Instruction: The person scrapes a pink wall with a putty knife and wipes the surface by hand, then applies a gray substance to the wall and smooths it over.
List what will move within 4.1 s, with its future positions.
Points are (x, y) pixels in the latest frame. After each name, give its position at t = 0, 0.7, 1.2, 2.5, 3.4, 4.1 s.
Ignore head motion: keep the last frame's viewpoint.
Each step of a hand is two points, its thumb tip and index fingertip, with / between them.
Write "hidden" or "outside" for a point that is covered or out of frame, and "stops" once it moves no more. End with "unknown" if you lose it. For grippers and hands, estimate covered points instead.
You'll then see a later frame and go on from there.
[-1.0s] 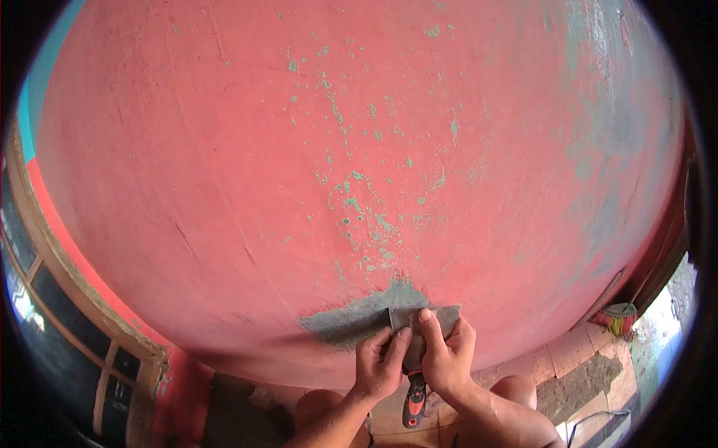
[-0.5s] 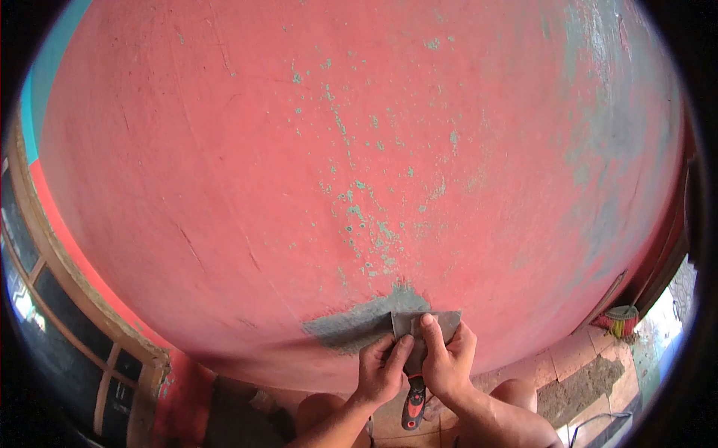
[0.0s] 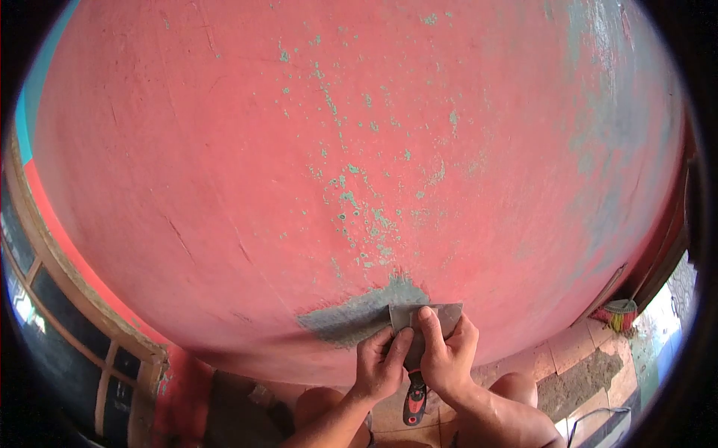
putty knife with red and black handle: (417, 354) (417, 352) (414, 356) (415, 353) (412, 357) (501, 337)
left hand: (406, 333)/(417, 330) (406, 329)/(417, 329) (405, 330)/(414, 332) (404, 328)/(413, 333) (401, 332)/(410, 334) (436, 341)/(400, 301)
right hand: (429, 309)/(423, 321) (429, 309)/(423, 320) (427, 309)/(421, 320) (429, 308)/(422, 322) (422, 317)/(415, 327) (531, 287)/(517, 291)

